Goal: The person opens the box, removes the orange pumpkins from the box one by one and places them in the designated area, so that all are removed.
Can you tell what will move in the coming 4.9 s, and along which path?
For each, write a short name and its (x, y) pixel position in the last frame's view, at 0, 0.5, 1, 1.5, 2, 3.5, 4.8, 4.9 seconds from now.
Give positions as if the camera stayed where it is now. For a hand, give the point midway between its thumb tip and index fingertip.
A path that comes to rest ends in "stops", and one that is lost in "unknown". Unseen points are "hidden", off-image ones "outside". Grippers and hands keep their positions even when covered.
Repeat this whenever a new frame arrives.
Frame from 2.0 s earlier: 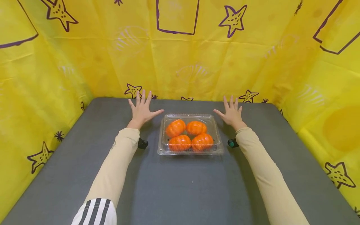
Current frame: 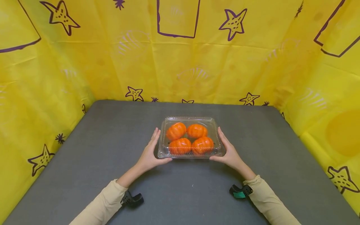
right hand: (213, 145) (213, 146) (214, 146) (213, 146) (214, 145) (217, 138) (217, 117) (217, 116)

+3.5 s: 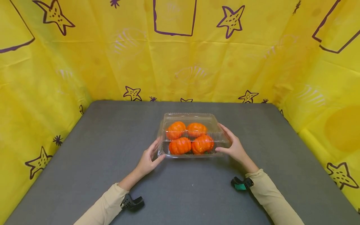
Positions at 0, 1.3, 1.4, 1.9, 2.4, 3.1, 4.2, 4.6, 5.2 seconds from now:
right hand: (216, 137) (216, 116) (216, 115) (213, 114) (210, 117) (210, 119) (213, 112) (210, 123) (209, 143)

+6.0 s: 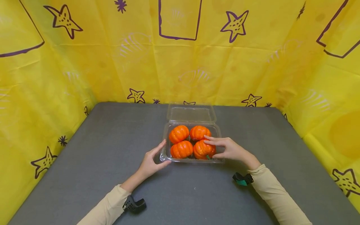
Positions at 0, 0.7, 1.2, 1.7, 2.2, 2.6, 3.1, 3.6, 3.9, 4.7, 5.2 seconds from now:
small orange pumpkin: (204, 149) (204, 149) (204, 146) (207, 144) (207, 142) (209, 138) (216, 132) (224, 127) (227, 125) (231, 125) (233, 128)
right hand: (207, 151) (207, 149) (208, 147) (211, 146) (210, 140) (214, 139) (221, 132) (230, 125) (232, 125) (236, 128) (238, 131)

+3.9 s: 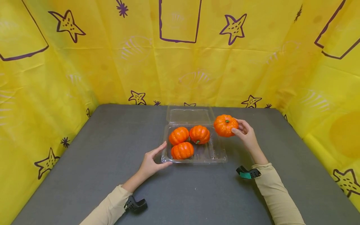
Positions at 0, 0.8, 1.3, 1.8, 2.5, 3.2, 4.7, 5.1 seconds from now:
small orange pumpkin: (226, 126) (231, 126) (233, 129) (232, 132) stops
right hand: (232, 125) (236, 129) (237, 132) (236, 133) (236, 134) (240, 125) (226, 125) (213, 123)

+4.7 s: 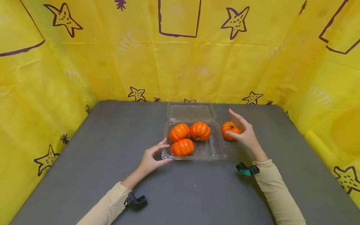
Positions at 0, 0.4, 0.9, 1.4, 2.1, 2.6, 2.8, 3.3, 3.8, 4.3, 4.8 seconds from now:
right hand: (227, 122) (214, 120) (207, 122) (200, 125) (196, 132) (199, 134) (200, 133) (201, 133) (203, 133) (208, 134) (209, 134)

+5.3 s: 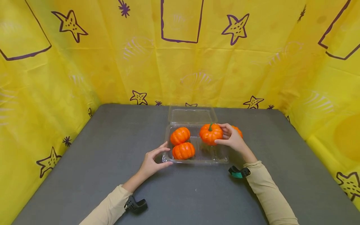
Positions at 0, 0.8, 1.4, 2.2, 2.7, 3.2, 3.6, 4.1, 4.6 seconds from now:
small orange pumpkin: (211, 134) (220, 128) (230, 123) (240, 122) (243, 124) (251, 128) (251, 131) (252, 132) (253, 134)
right hand: (215, 134) (225, 128) (237, 124) (245, 122) (249, 125) (256, 128) (256, 131) (257, 133) (259, 134)

